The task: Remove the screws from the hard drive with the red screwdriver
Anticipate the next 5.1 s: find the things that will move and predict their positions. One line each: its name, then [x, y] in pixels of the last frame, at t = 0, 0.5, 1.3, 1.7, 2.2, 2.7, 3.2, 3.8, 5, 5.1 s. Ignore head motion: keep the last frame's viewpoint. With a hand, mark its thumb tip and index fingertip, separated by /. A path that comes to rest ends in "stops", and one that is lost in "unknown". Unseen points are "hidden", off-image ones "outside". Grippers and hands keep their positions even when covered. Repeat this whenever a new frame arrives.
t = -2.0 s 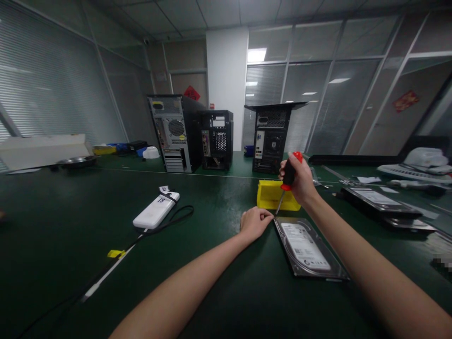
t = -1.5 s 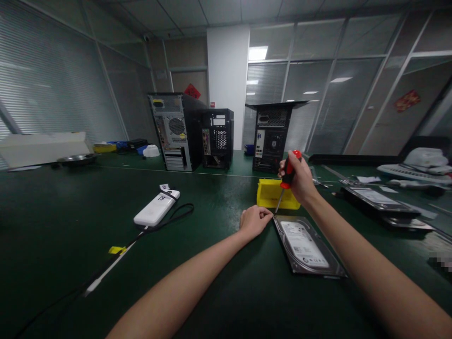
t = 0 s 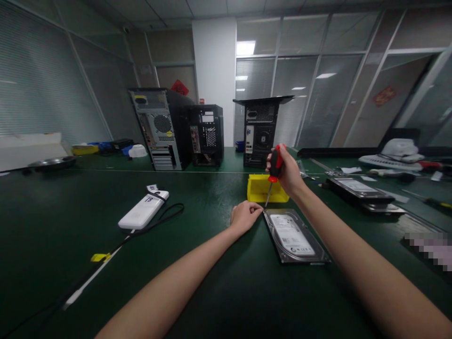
right hand: [282, 146]/[274, 153] [273, 151]/[278, 153] [285, 147]/[280, 150] [284, 147]/[279, 150] [282, 147]/[279, 151] [279, 148]/[277, 152] [279, 148]/[277, 151] [278, 149]/[275, 151] [278, 146]/[270, 146] [275, 148]/[271, 149]

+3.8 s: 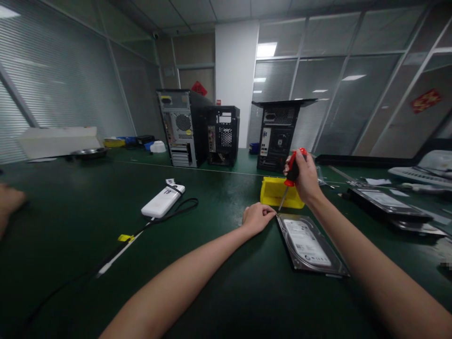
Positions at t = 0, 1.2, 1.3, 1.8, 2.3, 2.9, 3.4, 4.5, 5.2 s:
right hand: [299, 152]/[295, 154] [300, 149]/[290, 149] [296, 151]/[290, 151] [300, 150]/[292, 147] [287, 155]/[295, 151] [291, 151]/[293, 152] [295, 148]/[286, 148] [287, 155]/[289, 155] [288, 154]/[287, 154]

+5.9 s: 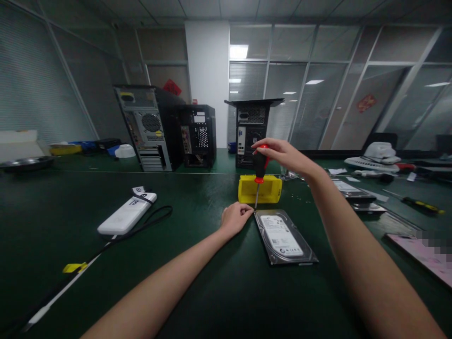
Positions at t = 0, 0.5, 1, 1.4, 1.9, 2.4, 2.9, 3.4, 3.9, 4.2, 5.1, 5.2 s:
red and black screwdriver: [260, 173] [260, 174] [261, 175] [261, 176] [257, 177] [262, 175] [265, 176] [266, 177] [269, 177] [266, 176] [261, 175] [261, 175]
right hand: [259, 150]/[251, 150] [252, 156]/[254, 158] [256, 148]/[255, 156] [255, 153]/[250, 154] [255, 146]/[244, 154] [256, 151]/[251, 154] [259, 149]/[257, 157] [267, 150]/[254, 152] [267, 154]/[261, 159] [264, 158]/[257, 149] [255, 154]/[252, 154] [255, 155]/[252, 154]

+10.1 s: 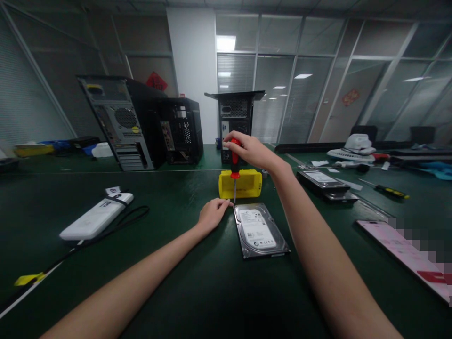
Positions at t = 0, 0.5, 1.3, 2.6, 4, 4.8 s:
red and black screwdriver: [235, 169] [236, 169] [238, 168] [240, 168] [312, 122] [321, 224]
left hand: [229, 200]/[233, 206] [229, 201]/[233, 206] [231, 203]/[233, 206] [231, 203]/[232, 206] [231, 203]/[235, 208] [237, 228]/[228, 204]
right hand: [226, 144]/[224, 146] [232, 142]/[226, 144] [231, 144]/[230, 146] [237, 139]/[234, 146] [339, 109]/[337, 120] [327, 239]/[309, 224]

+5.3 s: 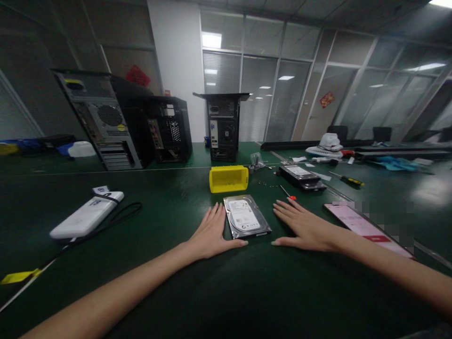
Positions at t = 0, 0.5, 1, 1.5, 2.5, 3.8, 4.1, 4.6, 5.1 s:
silver hard drive with white label: [246, 216] [245, 216] [211, 226] [174, 219] [161, 207] stops
left hand: [242, 243]/[228, 204] [243, 243]/[228, 203] [199, 260]/[195, 215] [160, 247]/[164, 212] [147, 227]/[149, 213] [160, 220]/[151, 199] [163, 221]/[149, 199] [163, 220]/[149, 200] [162, 220]/[152, 196]
right hand: [280, 241]/[273, 210] [261, 240]/[252, 207] [221, 255]/[220, 213] [171, 240]/[182, 206] [157, 222]/[174, 198] [302, 178]/[318, 171] [299, 181]/[317, 174] [294, 177]/[313, 171] unknown

